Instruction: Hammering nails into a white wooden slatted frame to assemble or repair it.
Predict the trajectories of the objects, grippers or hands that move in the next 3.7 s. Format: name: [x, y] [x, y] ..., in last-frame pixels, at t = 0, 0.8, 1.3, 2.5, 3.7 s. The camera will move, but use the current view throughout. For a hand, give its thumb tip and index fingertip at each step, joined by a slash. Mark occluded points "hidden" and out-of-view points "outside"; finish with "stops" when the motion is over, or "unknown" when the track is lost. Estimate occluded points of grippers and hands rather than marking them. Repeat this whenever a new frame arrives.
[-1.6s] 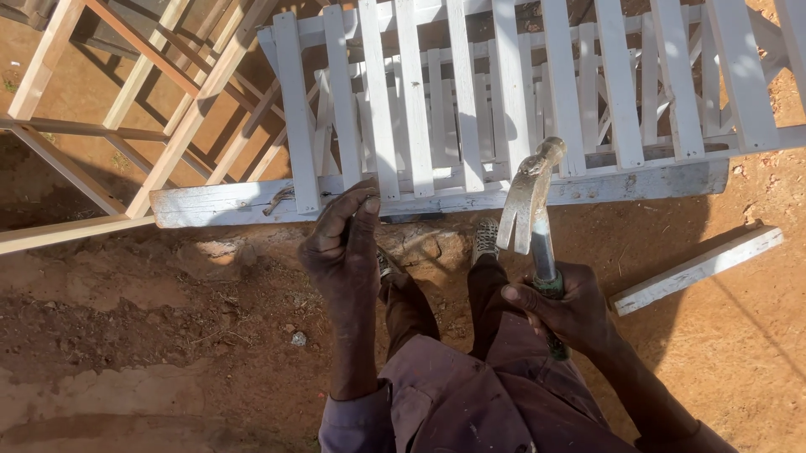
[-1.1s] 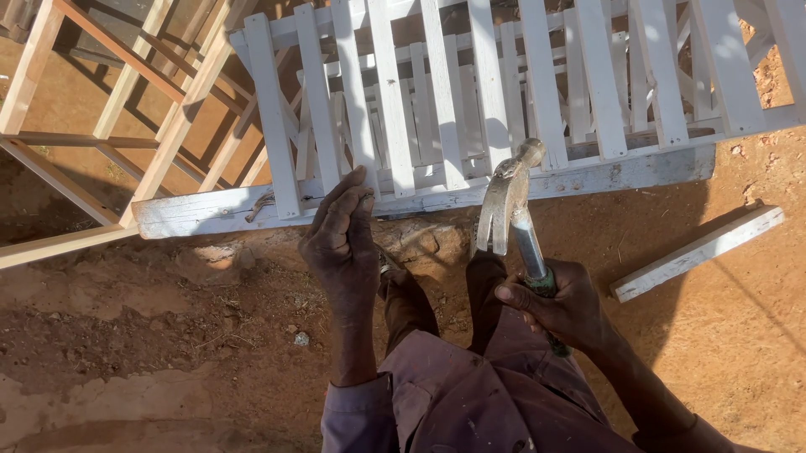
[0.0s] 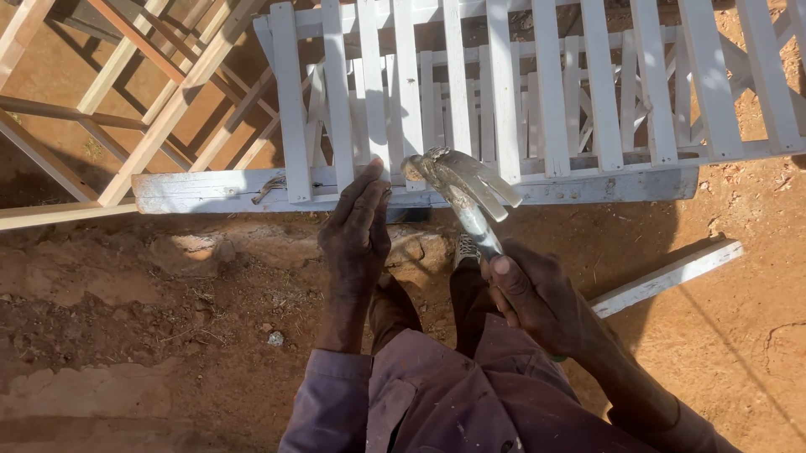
claw hammer with green grip: [482, 237] [470, 242] [470, 238] [460, 228] [463, 236]
left hand: [390, 188]/[393, 181] [392, 190]/[394, 179] [386, 188]/[391, 182] [395, 197]/[369, 164] [391, 194]/[367, 164]
right hand: [500, 251]/[480, 286] [476, 254]/[476, 293] [479, 255]/[477, 299] [473, 245]/[469, 279] [475, 245]/[466, 278]

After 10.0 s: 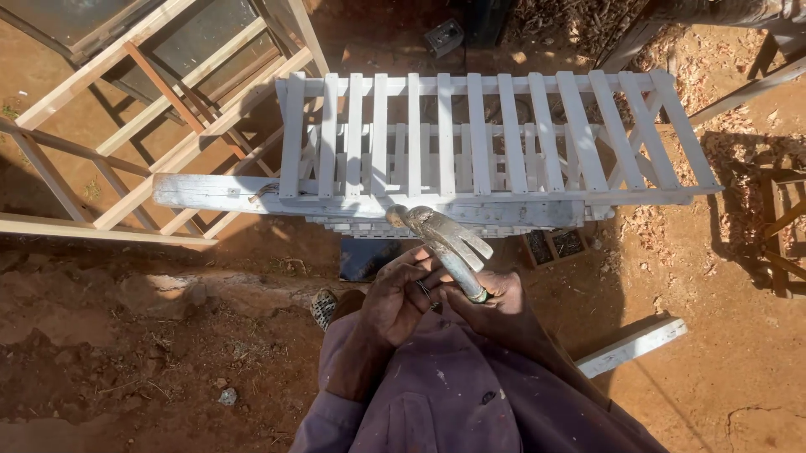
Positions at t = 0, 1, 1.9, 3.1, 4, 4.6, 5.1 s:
claw hammer with green grip: [466, 279] [488, 295] [474, 276] [474, 279] [476, 270] stops
small metal nail: hidden hidden [447, 291] [403, 248] [367, 176] stops
left hand: [422, 273]/[426, 260] [448, 293]/[461, 294] [441, 285]/[444, 290] [398, 249]/[401, 247] [365, 180]/[371, 176] stops
right hand: [450, 286]/[461, 290] [463, 311]/[460, 316] [450, 293]/[453, 304] [447, 298]/[456, 301] [452, 289]/[461, 293] stops

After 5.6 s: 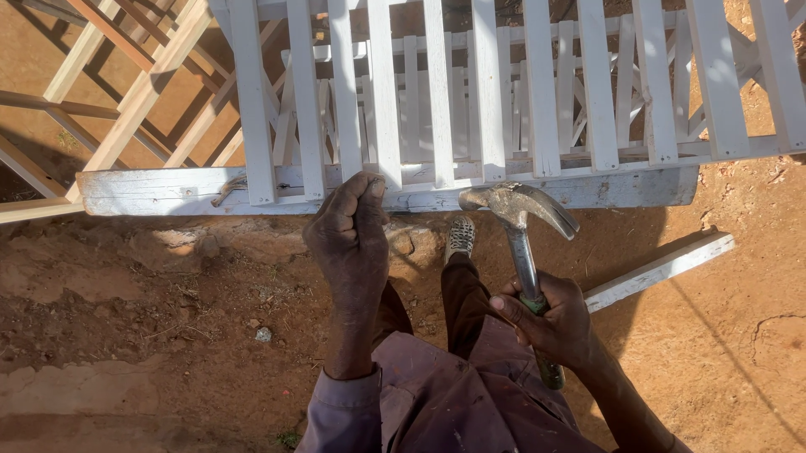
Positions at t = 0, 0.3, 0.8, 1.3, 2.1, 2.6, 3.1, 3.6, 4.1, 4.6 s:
claw hammer with green grip: [526, 272] [527, 271] [533, 235] [468, 228] [489, 234] [503, 236] [497, 220] [502, 194] [504, 196] [507, 215]
left hand: [371, 182]/[380, 176] [370, 179]/[382, 174] [377, 185]/[382, 176] [381, 190]/[379, 175] [378, 195]/[382, 178] [380, 185]/[385, 173] [364, 206]/[373, 207] [380, 186]/[386, 183] [388, 178]/[386, 191] [382, 180]/[347, 199]
right hand: [501, 299]/[505, 301] [502, 299]/[507, 296] [534, 267]/[508, 270] [483, 281]/[455, 189] [489, 262]/[481, 186] [503, 265]/[500, 190] [501, 254]/[501, 182] [503, 226]/[504, 160] [500, 213]/[501, 151] [511, 242]/[502, 167]

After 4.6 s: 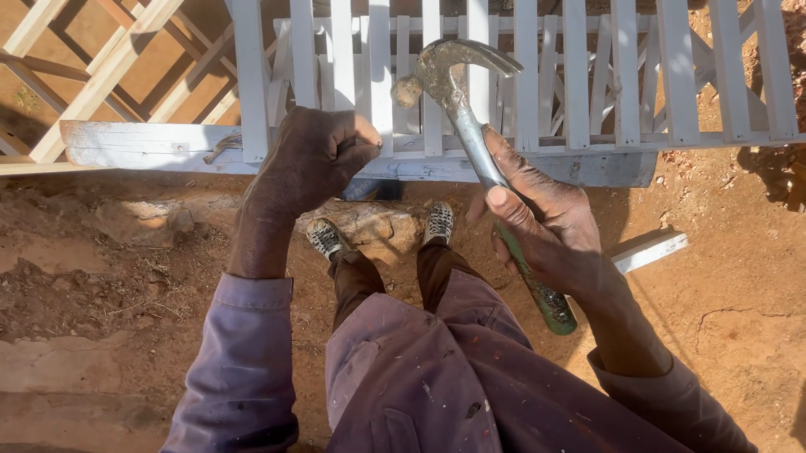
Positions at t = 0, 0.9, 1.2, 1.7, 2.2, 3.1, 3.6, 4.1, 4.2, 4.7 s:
claw hammer with green grip: [491, 176] [472, 209] [475, 211] [486, 200] [481, 172] [479, 144] stops
small metal nail: [379, 145] [379, 142] [380, 142] [381, 141] [384, 146] [409, 143] [401, 139] [393, 136] stops
left hand: [375, 146]/[341, 162] [386, 151]/[332, 167] [386, 150]/[327, 167] [368, 137]/[382, 135] [385, 148]/[375, 153] [394, 140]/[390, 130] [371, 141]/[371, 150] [385, 135]/[387, 138] stops
right hand: [494, 199]/[489, 134] [480, 229]/[468, 172] [481, 233]/[470, 174] [491, 224]/[490, 163] [482, 194]/[484, 138] [476, 161]/[479, 111] stops

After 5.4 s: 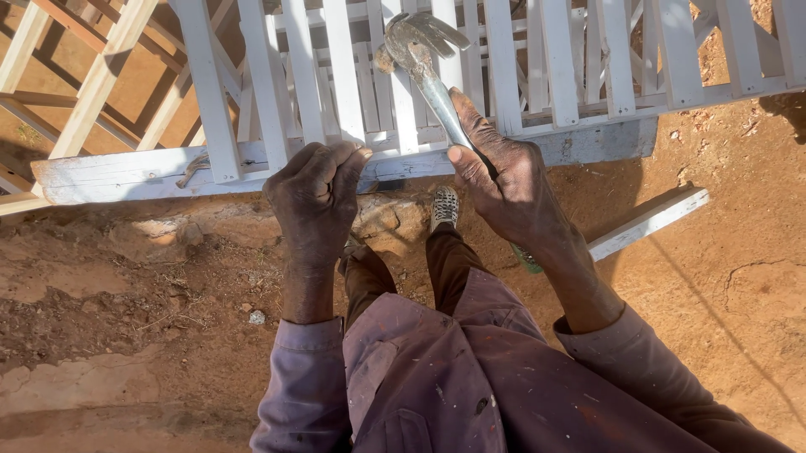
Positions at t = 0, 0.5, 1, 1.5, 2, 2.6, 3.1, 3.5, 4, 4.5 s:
claw hammer with green grip: [457, 136] [449, 205] [479, 194] [485, 210] [474, 202] [484, 190] [480, 173] [466, 180] [485, 195] [441, 212]
small metal nail: [369, 151] [363, 150] [358, 149] [351, 153] [351, 153] [351, 153] [351, 153] [351, 153] [351, 153] hidden
left hand: [360, 150]/[358, 157] [361, 151]/[355, 157] [364, 152]/[358, 158] [363, 160]/[342, 193] [302, 176]/[316, 187] [290, 144]/[328, 155] [298, 141]/[321, 189] stops
right hand: [454, 155]/[455, 97] [465, 224]/[445, 160] [485, 221]/[471, 154] [490, 232]/[482, 168] [484, 227]/[475, 163] [494, 173]/[483, 206] [490, 222]/[496, 140] [480, 220]/[487, 148] [487, 226]/[483, 160] [459, 229]/[458, 170]

